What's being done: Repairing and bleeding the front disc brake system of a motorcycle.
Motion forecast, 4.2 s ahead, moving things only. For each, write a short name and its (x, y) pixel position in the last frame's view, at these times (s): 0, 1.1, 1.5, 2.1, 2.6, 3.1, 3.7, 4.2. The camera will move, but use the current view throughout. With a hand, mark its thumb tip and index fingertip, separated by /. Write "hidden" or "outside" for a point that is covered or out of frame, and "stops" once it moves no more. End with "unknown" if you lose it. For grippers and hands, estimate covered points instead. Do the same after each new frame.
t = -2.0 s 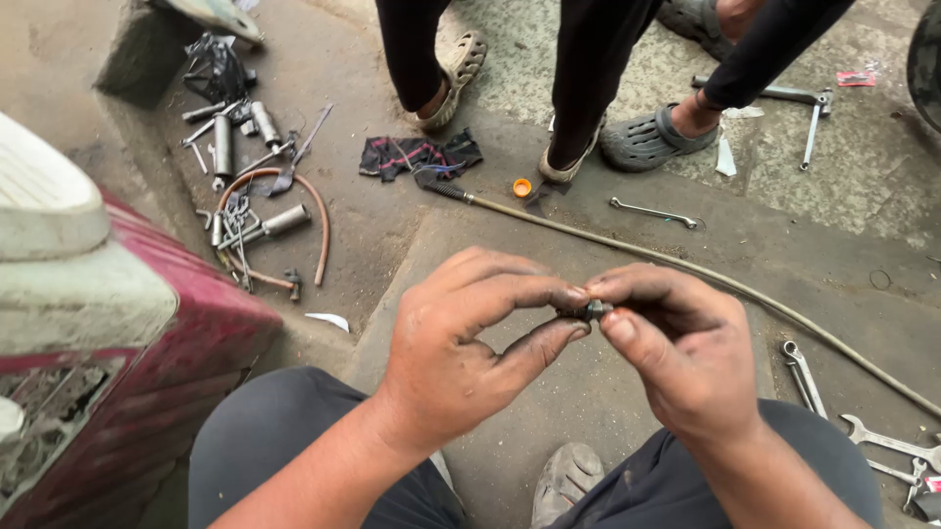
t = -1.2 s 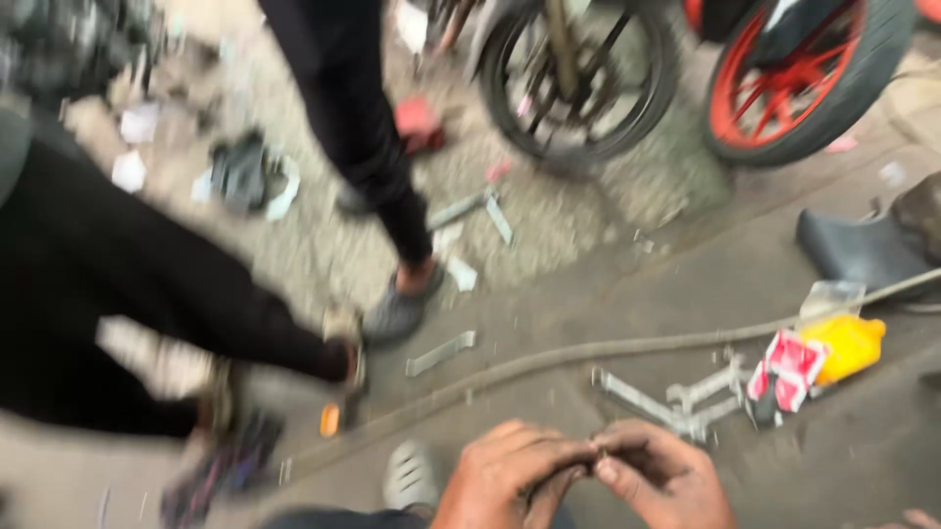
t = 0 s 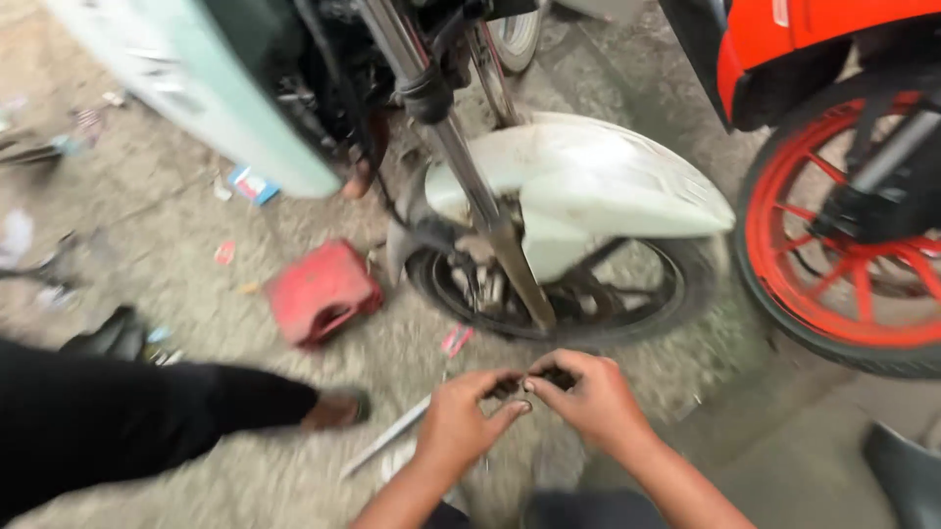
small metal banjo bolt: (520, 385) hidden hidden (520, 267) (509, 258) (507, 270) (514, 275) (514, 276)
left hand: (524, 409)/(516, 375) (510, 289)/(499, 261) (514, 255)/(514, 253) (515, 254)/(509, 235) (506, 250)/(501, 229) (504, 279)/(495, 265) (511, 282)/(502, 271) (513, 283)/(503, 273)
right hand: (530, 384)/(536, 371) (528, 261)/(529, 256) (518, 264)/(530, 253) (521, 277)/(527, 263) (511, 262)/(512, 246) (513, 263)/(525, 255) stops

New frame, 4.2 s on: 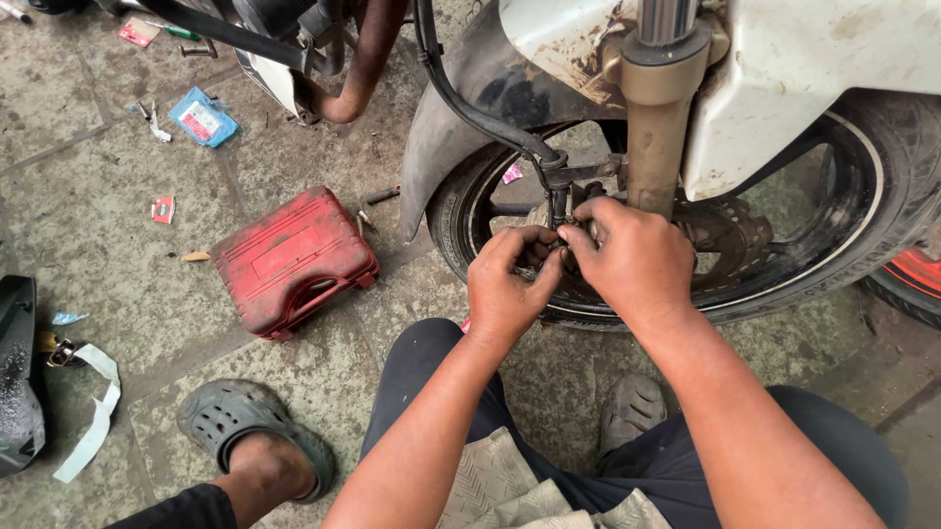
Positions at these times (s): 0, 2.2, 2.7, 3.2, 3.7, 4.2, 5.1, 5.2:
small metal banjo bolt: (559, 242) hidden (583, 251) (583, 251) (583, 251) (583, 251) hidden hidden
red plastic tool case: (296, 263) (296, 263) (296, 263) (282, 279) (289, 267) (344, 317) (301, 306) (301, 306)
long silver ring spanner: hidden (481, 461) (481, 461) (481, 461) hidden hidden (699, 221) (694, 212)
left hand: (560, 254)/(546, 237) (557, 232)/(592, 206) (320, 369)/(306, 316) (311, 318)/(303, 286) (313, 314)/(313, 320) (292, 295)/(277, 295) (596, 201)/(591, 198) (604, 201)/(593, 200)
right hand: (566, 231)/(582, 218) (710, 225)/(703, 208) unknown

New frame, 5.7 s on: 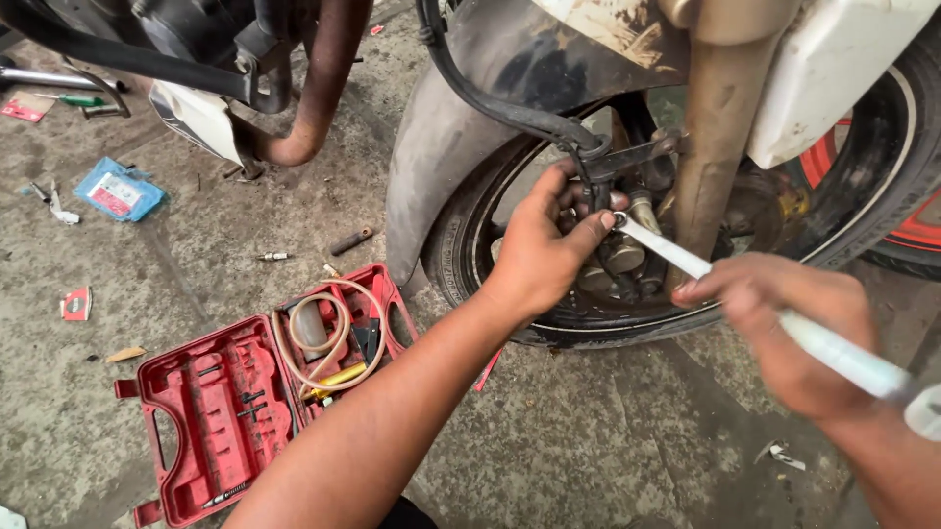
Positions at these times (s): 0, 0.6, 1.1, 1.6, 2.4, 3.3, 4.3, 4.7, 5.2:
long silver ring spanner: (765, 309) (724, 284) (618, 310) (763, 181) (777, 190) (670, 277) (927, 10) (814, 212) (692, 168)
left hand: (611, 220)/(598, 175) (604, 231)/(611, 179) (610, 234)/(616, 182) (615, 239)/(616, 192) (618, 244)/(619, 193) (613, 229)/(623, 200) (611, 243)/(605, 212) (617, 239)/(609, 207) (609, 237)/(615, 201)
right hand: (726, 288)/(699, 288) (735, 322)/(686, 332) (636, 356)/(639, 325) (859, 159)/(784, 209) (854, 171)/(775, 222) (563, 354)/(596, 314) (754, 228)/(686, 207) (682, 268)/(660, 277) (676, 278)/(642, 282)

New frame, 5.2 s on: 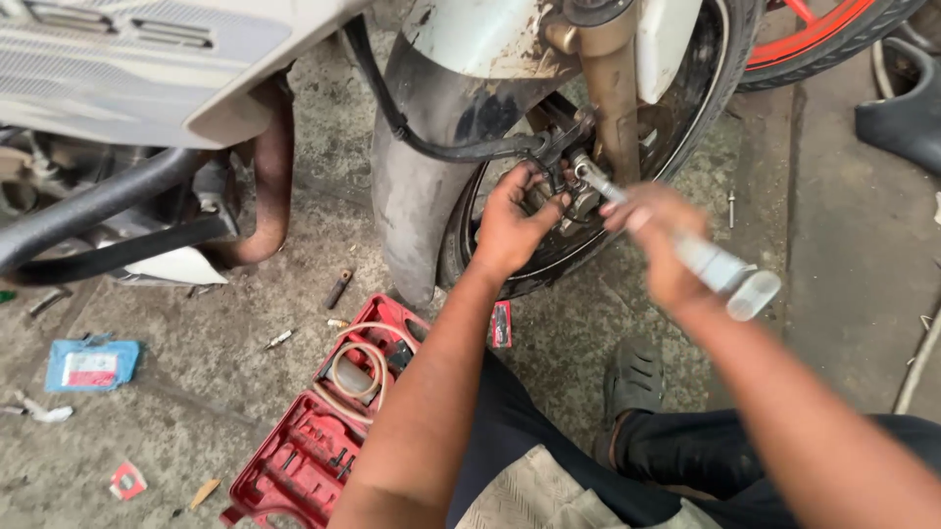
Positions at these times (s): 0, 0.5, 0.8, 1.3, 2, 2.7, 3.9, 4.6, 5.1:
long silver ring spanner: (669, 235) (678, 118) (578, 274) (698, 133) (569, 270) (695, 136) (573, 269) (678, 110) (598, 269)
right hand: (635, 216)/(614, 225) (646, 131)/(620, 149) (567, 263)/(567, 256) (670, 98)/(640, 154) (535, 308)/(550, 294) (676, 132)/(641, 140) (532, 267)/(561, 248) (620, 149)/(592, 160) (574, 229)/(564, 221)

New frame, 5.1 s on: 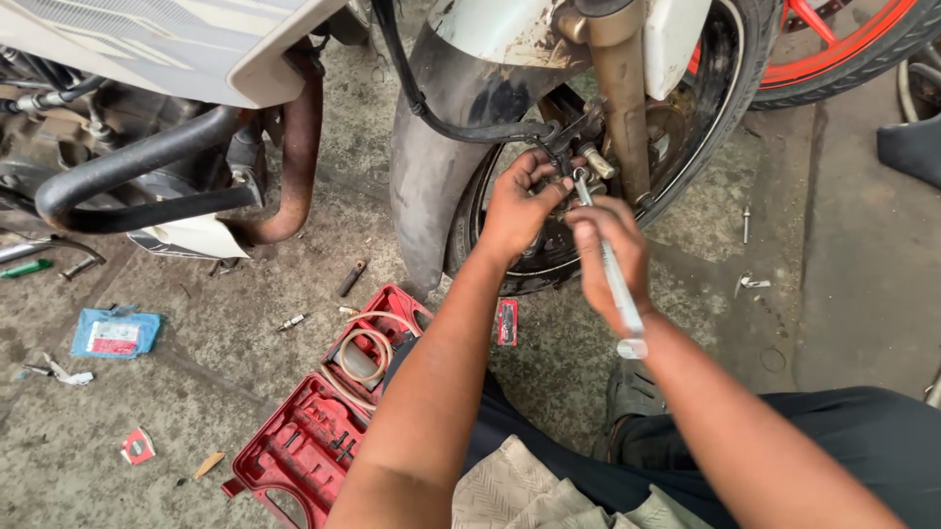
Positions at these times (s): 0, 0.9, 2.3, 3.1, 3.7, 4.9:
long silver ring spanner: (606, 260) (702, 132) (704, 136) (579, 263) (706, 193) (734, 187)
left hand: (568, 185)/(563, 160) (579, 188)/(569, 164) (577, 184)/(572, 158) (569, 190)/(570, 162) (575, 196)/(569, 161) (590, 198)/(574, 162)
right hand: (583, 219)/(573, 213) (620, 170)/(605, 172) (649, 176)/(617, 171) (540, 282)/(555, 270) (683, 186)/(648, 175) (741, 160)/(705, 183)

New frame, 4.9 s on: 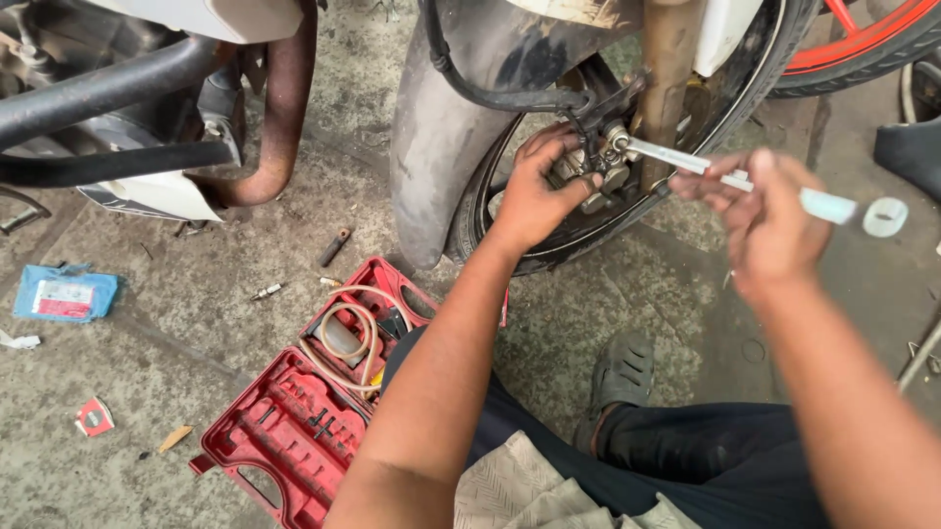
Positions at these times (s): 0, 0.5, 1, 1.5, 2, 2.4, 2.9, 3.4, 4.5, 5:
long silver ring spanner: (753, 181) (754, 78) (636, 240) (637, 253) (818, 253) (758, 190) (701, 77) (696, 82) (658, 266) (729, 160)
left hand: (595, 184)/(580, 145) (599, 179)/(578, 142) (585, 173)/(574, 139) (593, 180)/(578, 153) (595, 165)/(575, 157) (596, 179)/(582, 148) (593, 179)/(588, 147) (594, 177)/(583, 153) (592, 196)/(574, 162) (604, 205)/(575, 162)
right hand: (764, 152)/(722, 175) (730, 60)/(704, 91) (629, 234)/(612, 241) (648, 257)/(625, 251) (878, 256)/(802, 273) (787, 156)/(727, 182) (693, 42)/(673, 85) (689, 45)/(674, 90) (628, 293)/(626, 290) (832, 147)/(783, 193)

